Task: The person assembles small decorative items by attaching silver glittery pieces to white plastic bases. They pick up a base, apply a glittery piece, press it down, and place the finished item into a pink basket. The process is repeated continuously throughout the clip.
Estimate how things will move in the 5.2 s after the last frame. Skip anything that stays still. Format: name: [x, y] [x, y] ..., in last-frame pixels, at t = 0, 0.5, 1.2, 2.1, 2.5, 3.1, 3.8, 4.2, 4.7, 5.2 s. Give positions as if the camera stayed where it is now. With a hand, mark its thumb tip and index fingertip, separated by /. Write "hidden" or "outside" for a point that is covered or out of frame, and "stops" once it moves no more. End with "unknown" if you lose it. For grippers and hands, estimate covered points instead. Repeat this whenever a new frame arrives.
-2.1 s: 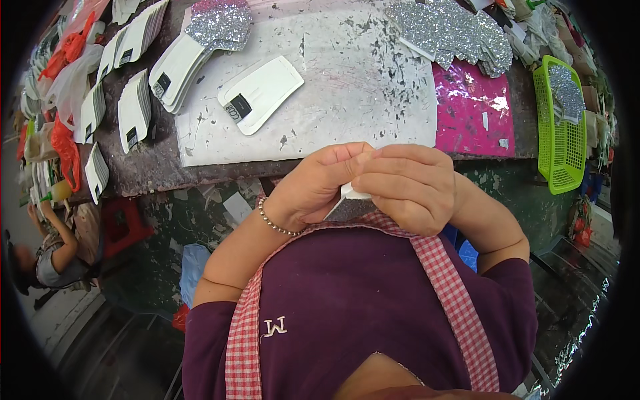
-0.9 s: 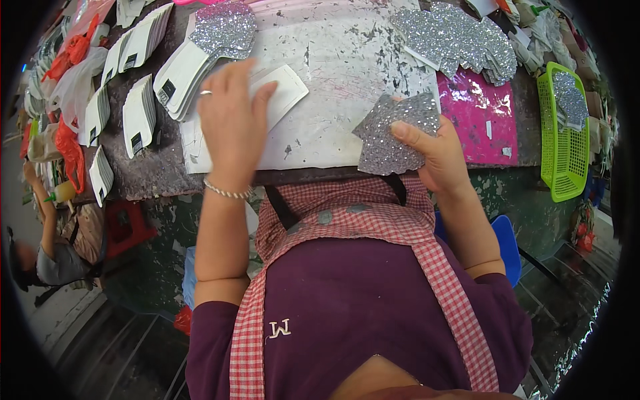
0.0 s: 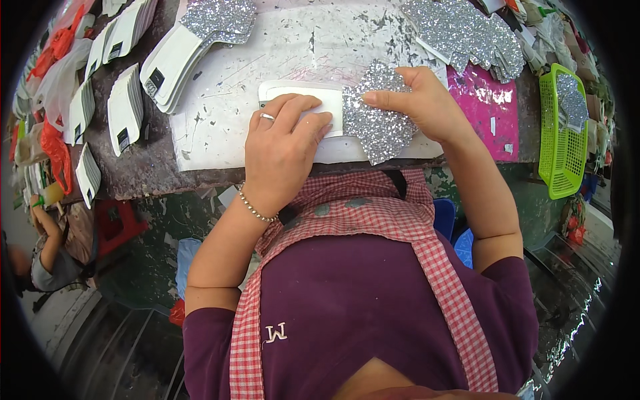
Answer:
silver glitter piece: [379, 113] [377, 113] [369, 120] [422, 162] [395, 100] [384, 95] [220, 18] [223, 26] outside outside
white base with black label: [300, 105] [300, 102] [335, 117] [358, 167] [345, 172] [342, 169] [172, 61] [183, 89] outside hidden
stack of glitter-topped white pieces: [195, 47] [195, 47] [195, 47] [195, 47] [195, 47] [195, 47] [193, 51] [209, 63] outside outside
left hand: [321, 128]/[325, 117] [314, 140]/[347, 114] [330, 134]/[334, 96] [355, 173]/[354, 162] [344, 105]/[332, 79] [351, 119]/[344, 130] [192, 30]/[175, 32] [215, 51]/[181, 42] outside outside
right hand: [365, 98]/[368, 91] [368, 101]/[377, 98] [389, 138]/[383, 122] [425, 169]/[430, 103] [398, 143]/[383, 122] [384, 138]/[377, 118] [360, 103]/[347, 90] [351, 117]/[340, 109] [354, 122]/[345, 116] [360, 117]/[350, 113]

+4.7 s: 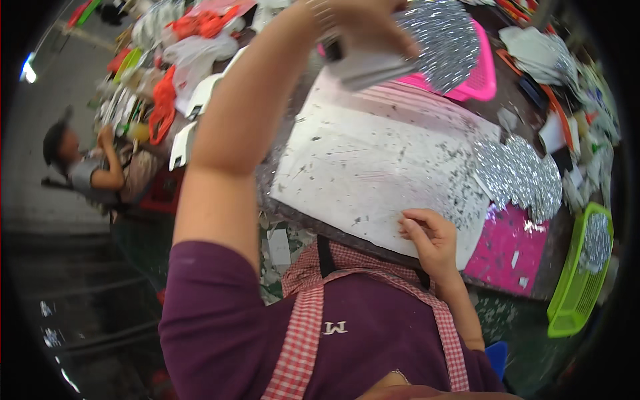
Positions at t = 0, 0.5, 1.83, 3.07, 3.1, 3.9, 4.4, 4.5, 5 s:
silver glitter piece: [438, 42] [423, 45] hidden hidden hidden hidden hidden hidden hidden
stack of glitter-topped white pieces: [402, 55] [397, 47] [409, 72] stops
stack of white bases: [249, 123] [249, 123] [377, 135] [364, 145] stops
silver glitter piece: hidden hidden [493, 159] [393, 282] [390, 287] [407, 269] [429, 239] [441, 239] [445, 233]
left hand: [412, 59]/[393, 23] [417, 46]/[406, 24] [369, 145]/[370, 115] [421, 244]/[428, 255] [422, 250]/[430, 260] [404, 258]/[409, 241] [403, 241]/[401, 240] [393, 213]/[392, 207] [348, 128]/[343, 101]
right hand: [408, 223]/[403, 216] [413, 220]/[408, 214] [495, 173]/[517, 144] [413, 273]/[421, 280] [410, 278]/[419, 287] [415, 255]/[423, 245] [427, 240]/[425, 218] [439, 236]/[442, 215] [441, 231]/[449, 210]

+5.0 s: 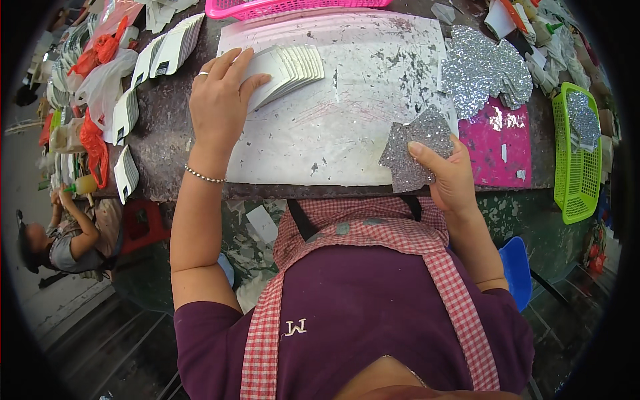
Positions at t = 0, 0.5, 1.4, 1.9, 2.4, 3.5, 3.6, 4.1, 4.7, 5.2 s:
silver glitter piece: [417, 148] [424, 147] [399, 141] [398, 142] [393, 143] [349, 183] [203, 134] [183, 129] stops
white base with black label: [255, 80] [257, 100] [336, 146] [334, 146] [330, 145] [318, 203] [222, 186] [179, 178] stops
silver glitter piece: hidden hidden hidden hidden hidden hidden hidden [464, 80] [419, 155] [388, 183]
left hand: [265, 76]/[248, 51] [252, 95]/[243, 88] [356, 166]/[357, 152] [354, 169]/[360, 148] [354, 173]/[372, 152] [307, 171]/[312, 160] [192, 156]/[195, 160] [220, 128]/[205, 107] [403, 125]/[407, 127] [381, 146]/[388, 159]
right hand: [412, 147]/[413, 122] [421, 145]/[421, 121] [393, 138]/[395, 127] [390, 138]/[398, 127] [389, 141]/[396, 128] [371, 215]/[377, 160] [409, 142]/[419, 82] [445, 90]/[450, 56] [425, 131]/[425, 99] [396, 175]/[398, 156]

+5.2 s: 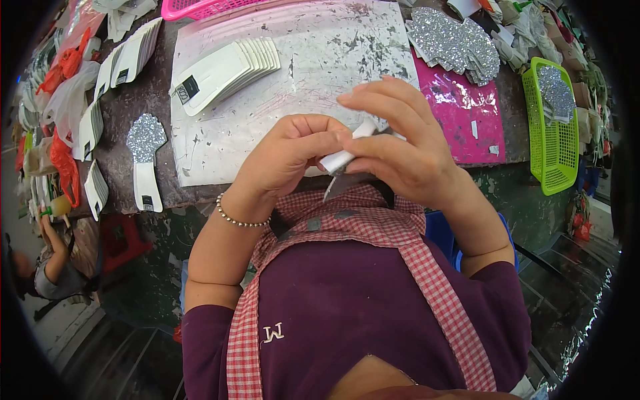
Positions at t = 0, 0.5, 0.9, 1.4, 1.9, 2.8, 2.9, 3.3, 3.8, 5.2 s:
silver glitter piece: [352, 168] [354, 167] [346, 118] [375, 126] [385, 118] [356, 127] [356, 127] [354, 127] [353, 127] [351, 133]
white base with black label: hidden hidden hidden [216, 77] [220, 93] [290, 138] [289, 138] [286, 135] [286, 134] [296, 143]
left hand: [342, 131]/[351, 144] [334, 162]/[337, 139] [318, 125]/[312, 110] [218, 72]/[205, 49] [209, 95]/[201, 84] [309, 154]/[309, 141] [308, 156]/[310, 139] [304, 162]/[328, 135] [307, 164]/[328, 135] [307, 138]/[305, 112]
right hand: [360, 159]/[359, 139] [355, 150]/[361, 141] [363, 151]/[349, 89] [376, 121]/[372, 104] [389, 115]/[383, 94] [347, 123]/[351, 112] [349, 123]/[353, 112] [349, 124]/[353, 114] [348, 124]/[351, 110] [350, 141]/[353, 125]

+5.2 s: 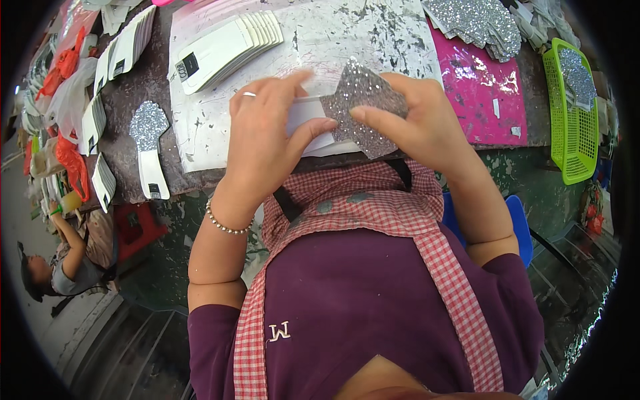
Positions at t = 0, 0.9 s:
silver glitter piece: [364, 110] [133, 121]
white base with black label: [303, 122] [138, 181]
left hand: [316, 116]/[311, 88] [123, 152]/[118, 143]
right hand: [363, 118]/[366, 100] [447, 22]/outside

